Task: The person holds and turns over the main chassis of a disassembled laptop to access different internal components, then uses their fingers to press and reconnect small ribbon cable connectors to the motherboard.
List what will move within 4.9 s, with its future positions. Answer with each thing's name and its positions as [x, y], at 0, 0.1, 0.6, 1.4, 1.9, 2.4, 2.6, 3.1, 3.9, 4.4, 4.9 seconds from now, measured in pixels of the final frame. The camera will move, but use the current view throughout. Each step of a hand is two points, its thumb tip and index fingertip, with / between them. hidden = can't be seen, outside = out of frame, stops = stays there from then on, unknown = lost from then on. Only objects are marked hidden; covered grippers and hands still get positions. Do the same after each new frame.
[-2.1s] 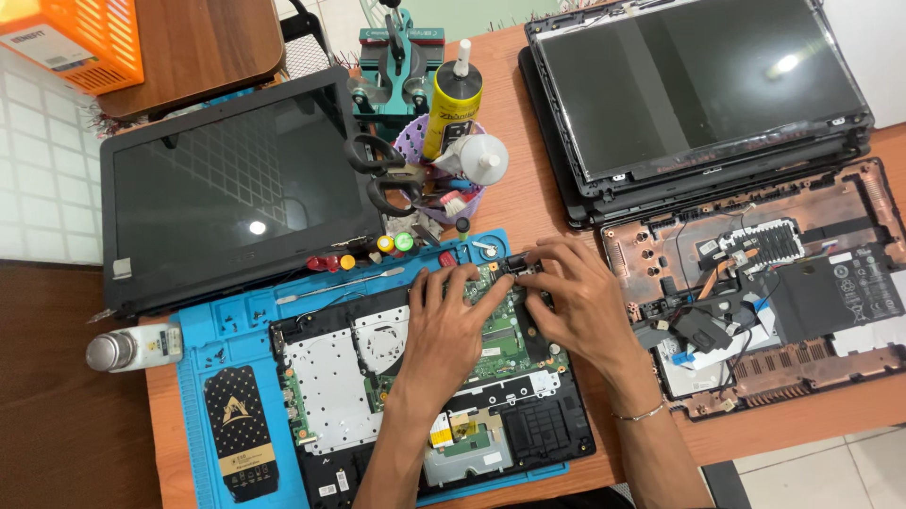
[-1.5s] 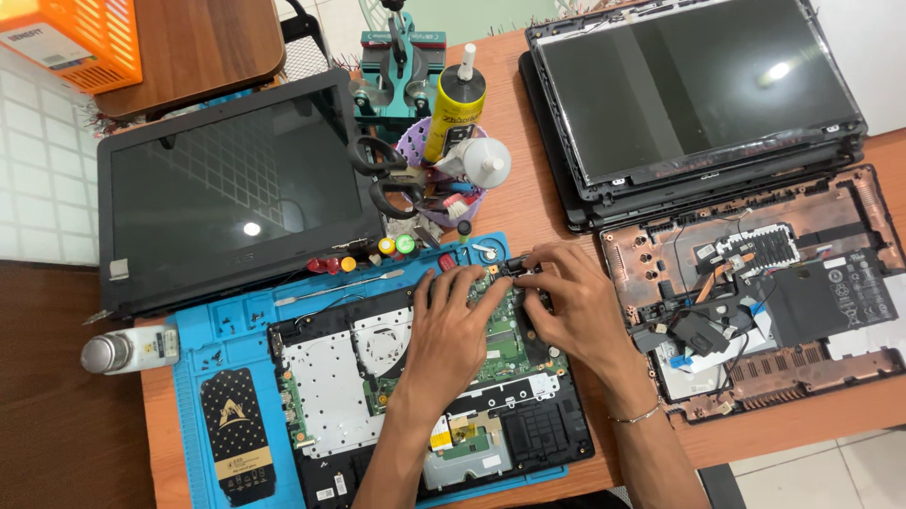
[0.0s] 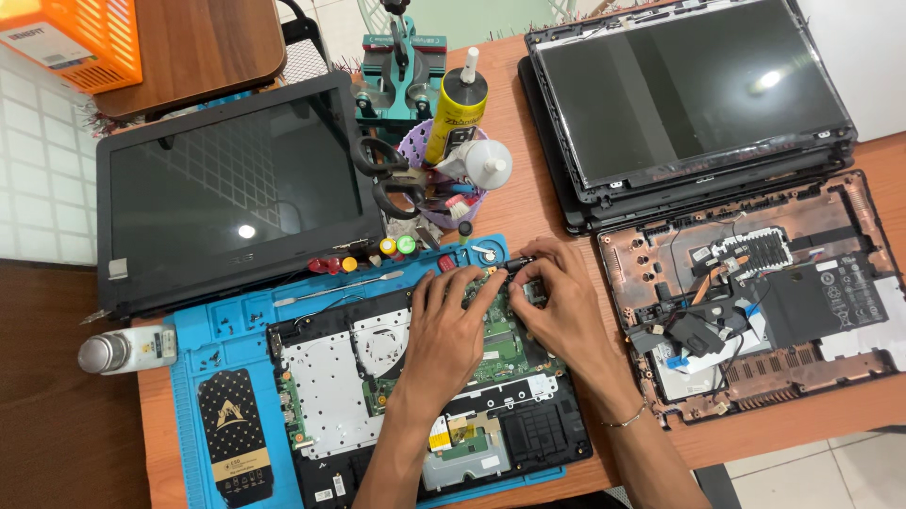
right hand: [514, 289]/[523, 284] [515, 291]/[523, 285] [520, 291]/[520, 284] [520, 286]/[524, 274] [521, 284]/[528, 271] [525, 280]/[530, 266] [525, 283]/[529, 267] [522, 281]/[529, 263] [535, 277]/[535, 258] stops

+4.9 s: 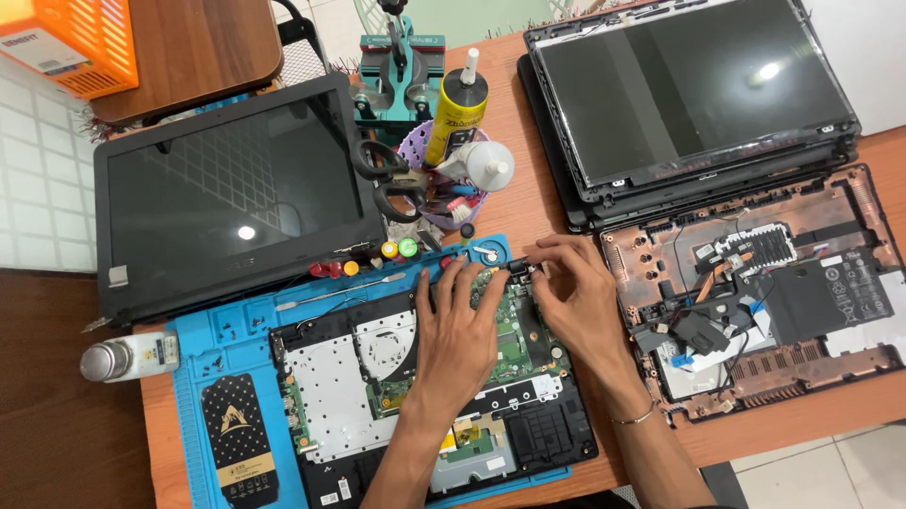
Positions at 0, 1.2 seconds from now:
left hand: [488, 316]/[500, 274] [472, 322]/[480, 281]
right hand: [540, 275]/[533, 259] [528, 299]/[504, 280]

